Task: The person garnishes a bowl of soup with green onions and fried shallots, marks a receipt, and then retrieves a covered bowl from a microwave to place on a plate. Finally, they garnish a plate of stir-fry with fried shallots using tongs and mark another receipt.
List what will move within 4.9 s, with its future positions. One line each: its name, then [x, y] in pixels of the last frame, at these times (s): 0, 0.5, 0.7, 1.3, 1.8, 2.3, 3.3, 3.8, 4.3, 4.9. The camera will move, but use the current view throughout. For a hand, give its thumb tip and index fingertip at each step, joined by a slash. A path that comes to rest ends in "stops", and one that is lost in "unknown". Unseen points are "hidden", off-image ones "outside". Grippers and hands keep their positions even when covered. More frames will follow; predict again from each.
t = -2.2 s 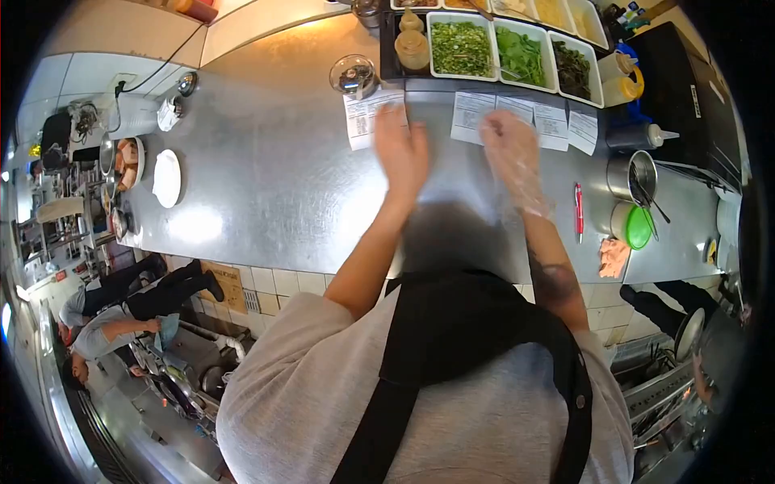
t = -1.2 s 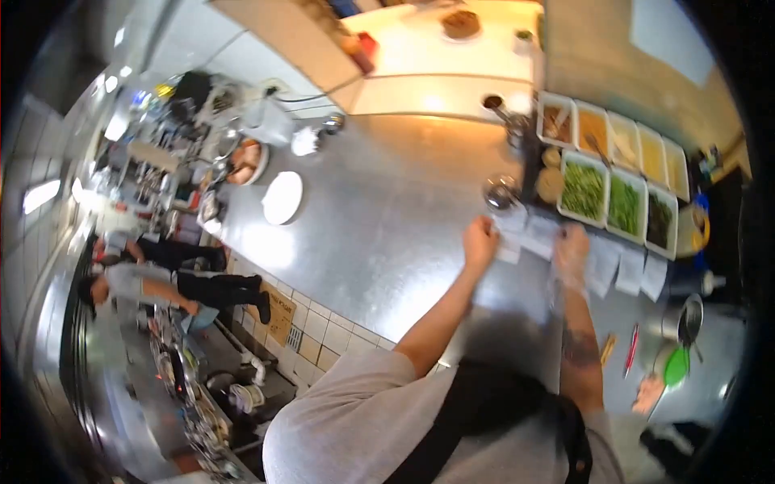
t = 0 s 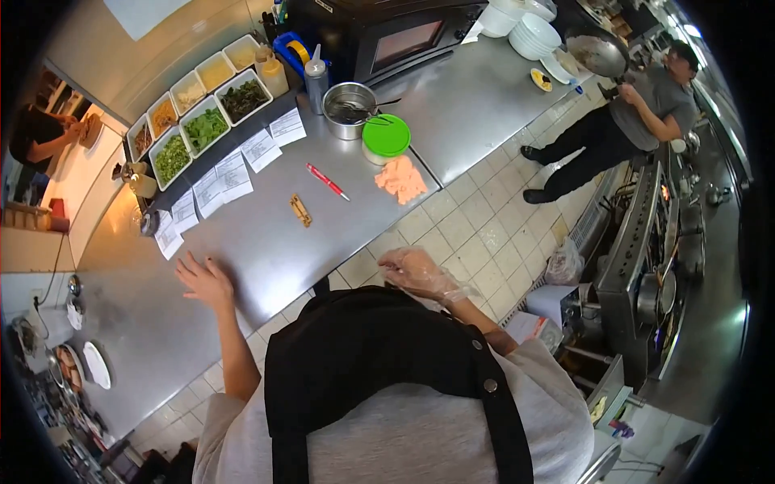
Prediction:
white bowl of soup: hidden [559, 65] [559, 65] [559, 65] [559, 65] [559, 65] [558, 65] [555, 66] [562, 76] [552, 115]
left hand: [208, 259]/[188, 252] [248, 280]/[224, 278] [248, 281]/[226, 278] [325, 267]/[310, 251] [344, 224]/[324, 220] [448, 133]/[427, 134] [543, 57]/[537, 60] [543, 59]/[542, 61] [557, 72]/[554, 73] [549, 131]/[535, 127]
right hand: [387, 272]/[384, 262] [467, 281]/[466, 277] [494, 321]/[495, 322] [471, 337]/[472, 334] [550, 149]/[551, 147] [537, 92]/[535, 88] [574, 64]/[567, 64] [569, 64]/[562, 64] [574, 77]/[569, 70] [562, 99]/[550, 89]

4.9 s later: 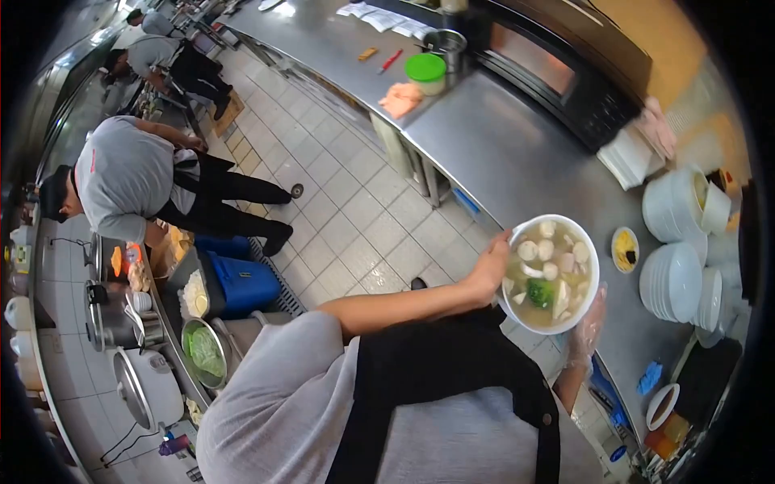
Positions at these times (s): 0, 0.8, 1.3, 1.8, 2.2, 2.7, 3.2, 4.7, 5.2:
white bowl of soup: [549, 275] [333, 61] [336, 35] [339, 29] stops
pinch of chopped green onions: hidden hidden hidden hidden hidden outside [336, 20] stops
left hand: [505, 238]/[511, 231] [294, 55]/[309, 55] [310, 28]/[323, 28] [316, 20]/[326, 23] [294, 37]/[296, 35] stops
right hand: [584, 300]/[597, 285] [378, 63]/[376, 51] [363, 39]/[368, 33] outside outside outside [329, 4]/[331, 5] unknown

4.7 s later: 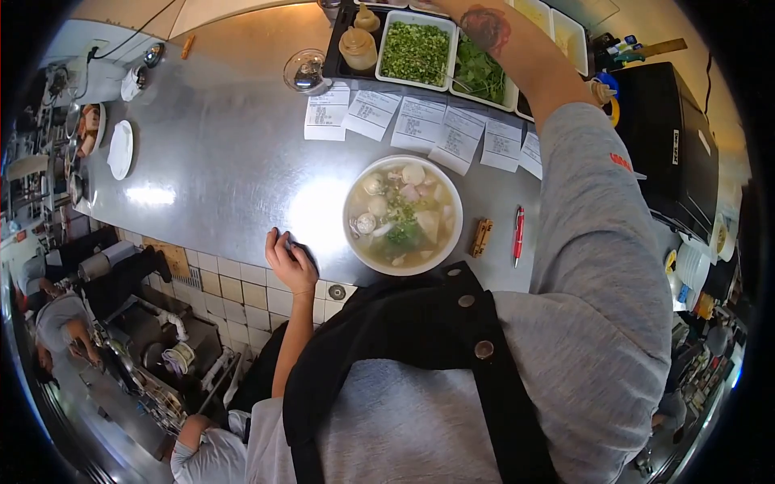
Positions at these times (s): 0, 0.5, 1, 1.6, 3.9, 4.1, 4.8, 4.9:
metal garnish spoon: hidden hidden [425, 3] [446, 8] stops

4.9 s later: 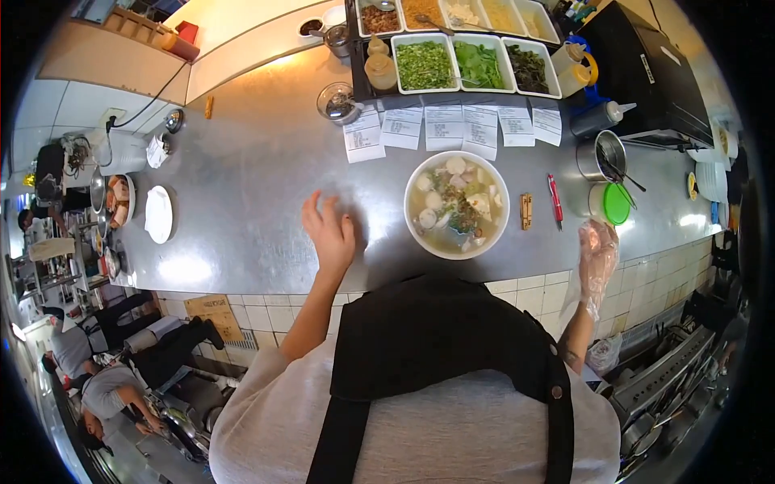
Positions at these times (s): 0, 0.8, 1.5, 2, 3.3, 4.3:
white bowl of soup: [457, 204] [457, 204] [457, 204] [457, 204] [377, 225] [269, 195]
left hand: [342, 216]/[330, 196] [404, 156]/[417, 138] [380, 159]/[394, 138] [377, 191]/[380, 171] [325, 241]/[335, 225] [249, 247]/[256, 233]
right hand: [584, 230]/[593, 220] [598, 227]/[598, 224] [562, 210]/[572, 193] [563, 205]/[570, 191] [431, 212]/[427, 193] [312, 160]/[307, 154]

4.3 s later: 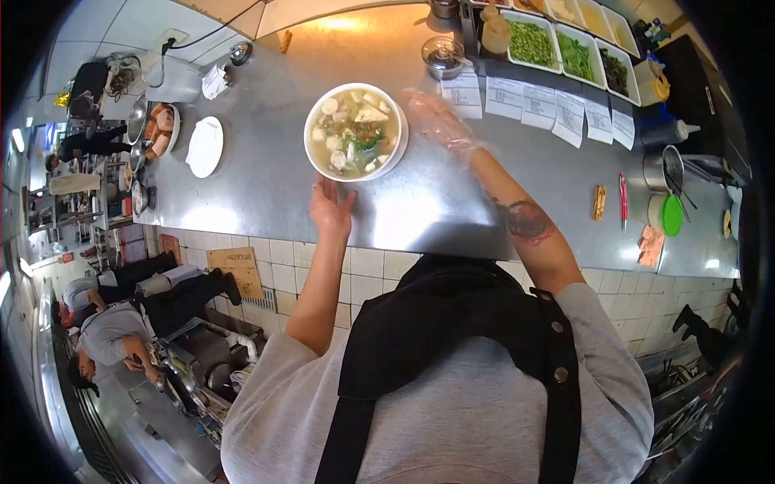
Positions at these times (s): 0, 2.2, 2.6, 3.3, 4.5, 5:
white bowl of soup: [354, 132] [353, 132] [353, 132] [345, 104] [324, 4] outside
small white saucer: [364, 136] [364, 139] [364, 139] [358, 113] [334, 19] [331, 8]
red pen: [624, 201] [624, 201] [624, 201] [624, 201] [583, 164] [528, 151]
wooden clothespin: hidden [603, 295] [440, 177] [408, 123] [378, 7] outside
left hand: [316, 186]/[326, 173] [447, 279]/[457, 254] [361, 206]/[372, 206] [354, 149]/[360, 145] [335, 34]/[341, 30] [333, 22]/[335, 21]
right hand: [416, 102]/[405, 97] [600, 305]/[596, 314] [450, 188]/[453, 196] [514, 182]/[510, 184] [577, 145]/[585, 151] [520, 133]/[530, 134]

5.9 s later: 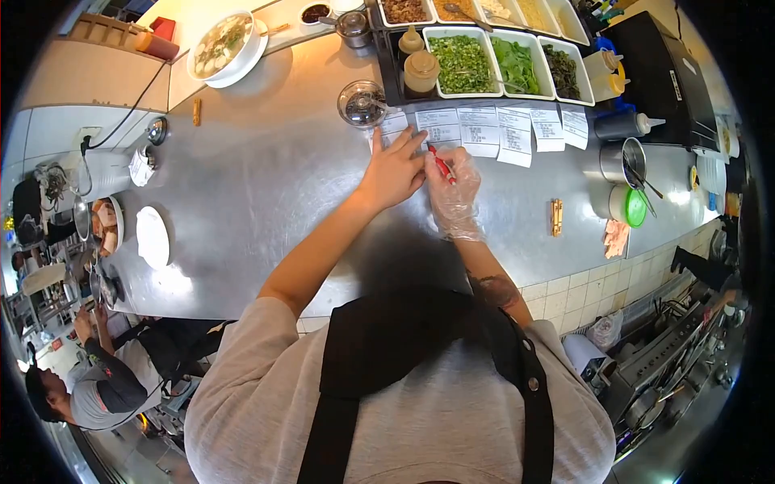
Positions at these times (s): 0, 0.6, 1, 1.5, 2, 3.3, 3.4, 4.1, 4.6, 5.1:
red pen: [442, 165] [510, 199] [552, 191] [579, 185] [579, 185] [579, 185] [579, 185] [579, 185] [579, 185] hidden
large white plate: hidden hidden hidden hidden hidden [717, 141] [717, 141] [707, 121] [726, 129] [693, 205]
white paper napkin: hidden hidden hidden [693, 139] [693, 139] [693, 139] [693, 139] [694, 135] [690, 133] [703, 166]
left hand: [419, 175]/[428, 157] [428, 170]/[433, 151] [513, 228]/[524, 207] [570, 247]/[577, 226] [564, 239]/[570, 224] [696, 213]/[700, 207] [699, 200]/[703, 195] [692, 140]/[690, 136] [691, 131]/[687, 127] [703, 170]/[698, 166]
right hand: [435, 157]/[444, 160] [512, 188]/[516, 191] [567, 217]/[579, 199] [622, 303]/[625, 289] [660, 251]/[659, 245] [715, 153]/[711, 148] [720, 158]/[715, 153] [714, 133]/[709, 130] unknown

